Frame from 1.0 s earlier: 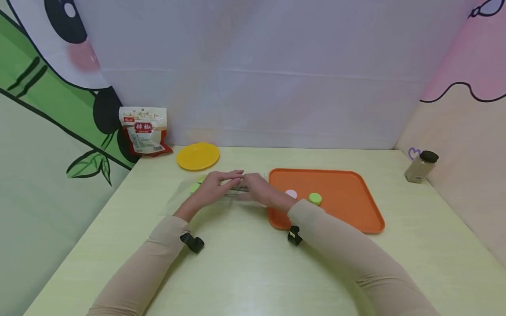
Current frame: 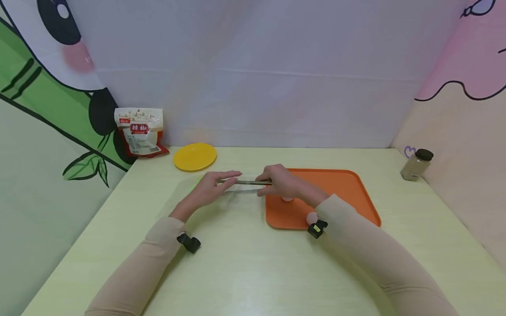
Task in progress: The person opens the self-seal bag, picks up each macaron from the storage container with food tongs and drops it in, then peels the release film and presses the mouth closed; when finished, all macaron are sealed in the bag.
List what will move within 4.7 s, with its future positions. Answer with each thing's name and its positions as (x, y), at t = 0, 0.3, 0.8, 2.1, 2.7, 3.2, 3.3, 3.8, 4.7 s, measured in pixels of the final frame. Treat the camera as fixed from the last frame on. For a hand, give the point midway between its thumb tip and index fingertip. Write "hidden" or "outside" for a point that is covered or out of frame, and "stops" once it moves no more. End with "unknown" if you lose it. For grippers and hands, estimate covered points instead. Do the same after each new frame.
metal food tongs: (250, 185) (255, 185) (284, 185) (342, 197) (343, 198) (340, 189) (338, 189) (313, 185) (270, 185)
green macaron: (311, 197) (311, 197) (311, 197) (311, 197) (311, 194) (308, 183) (306, 184) (281, 181) (239, 185)
right hand: (249, 189) (254, 188) (287, 190) (348, 202) (348, 202) (345, 196) (344, 196) (318, 190) (276, 189)

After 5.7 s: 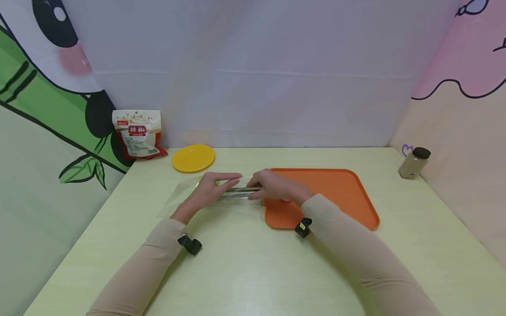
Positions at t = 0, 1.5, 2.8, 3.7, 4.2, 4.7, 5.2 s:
metal food tongs: (240, 192) (230, 195) (230, 199) (304, 195) (333, 202) (344, 215) (345, 215)
right hand: (241, 198) (223, 199) (228, 205) (307, 201) (339, 206) (353, 216) (350, 215)

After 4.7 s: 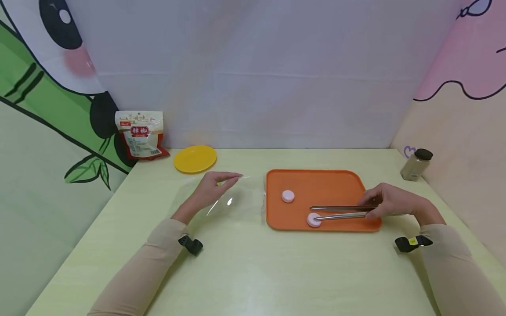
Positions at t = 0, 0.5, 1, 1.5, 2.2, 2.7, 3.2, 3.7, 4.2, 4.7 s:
metal food tongs: (345, 212) (347, 211) (334, 200) (311, 191) (263, 192) (244, 195) (237, 196) (237, 198) (237, 200) (251, 197)
pink macaron: (314, 219) (311, 215) (300, 200) (276, 191) (231, 195) hidden hidden hidden hidden hidden
right hand: (354, 213) (351, 211) (343, 203) (318, 195) (271, 197) (249, 199) (238, 199) (236, 202) (234, 203) (260, 202)

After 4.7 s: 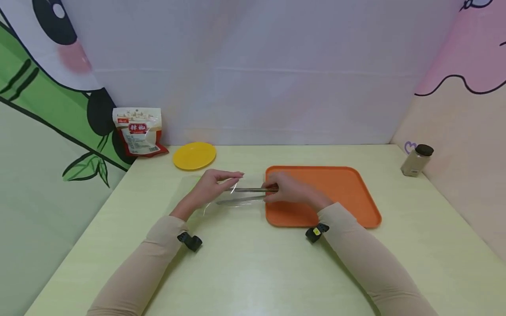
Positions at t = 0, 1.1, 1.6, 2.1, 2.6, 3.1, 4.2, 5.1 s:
metal food tongs: (250, 194) (313, 184) (319, 189) (319, 189) (294, 183) (266, 185) (240, 188) (237, 189)
pink macaron: (287, 193) (287, 193) (288, 190) (288, 189) (262, 180) (234, 185) hidden hidden
right hand: (259, 200) (317, 188) (324, 191) (323, 192) (298, 188) (271, 192) (246, 194) (241, 194)

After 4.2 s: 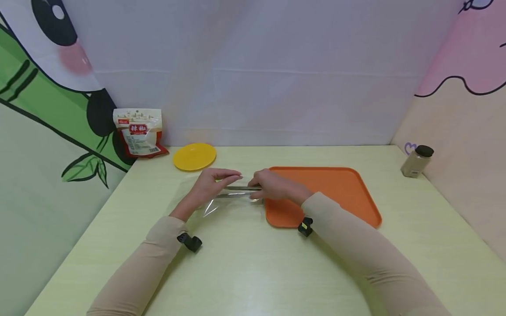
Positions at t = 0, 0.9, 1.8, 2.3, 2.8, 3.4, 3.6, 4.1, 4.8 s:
metal food tongs: (240, 191) (236, 192) (268, 188) (319, 178) (370, 180) (389, 208) (392, 217) (399, 232) (400, 235)
right hand: (245, 197) (240, 197) (275, 197) (321, 188) (359, 183) (379, 210) (382, 219) (387, 231) (391, 222)

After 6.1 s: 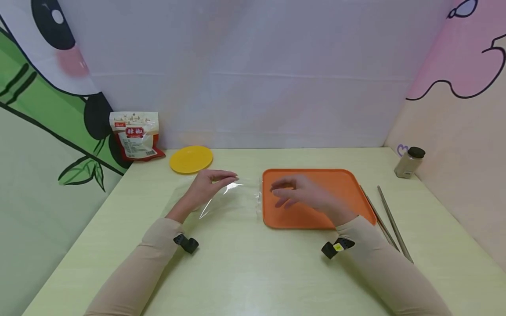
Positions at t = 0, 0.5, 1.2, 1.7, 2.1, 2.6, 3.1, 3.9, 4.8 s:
clear self-seal bag: (220, 199) (219, 200) (221, 199) (223, 198) (221, 199) (216, 206) (219, 217) (223, 214) (222, 214)
green macaron: hidden hidden hidden hidden (182, 217) (204, 234) (233, 240) (238, 240) (237, 238)
pink macaron: hidden hidden (194, 205) (199, 211) (202, 215) (206, 219) (226, 228) stops
pink macaron: hidden hidden (205, 197) (202, 196) (201, 195) (204, 206) (213, 218) (215, 221) (217, 216)
left hand: (229, 179) (229, 179) (234, 173) (227, 174) (213, 180) (197, 184) (192, 200) (197, 187) (201, 170)
right hand: (265, 190) (241, 197) (237, 206) (237, 210) (241, 207) (249, 184) (246, 173) (249, 167) (208, 160)

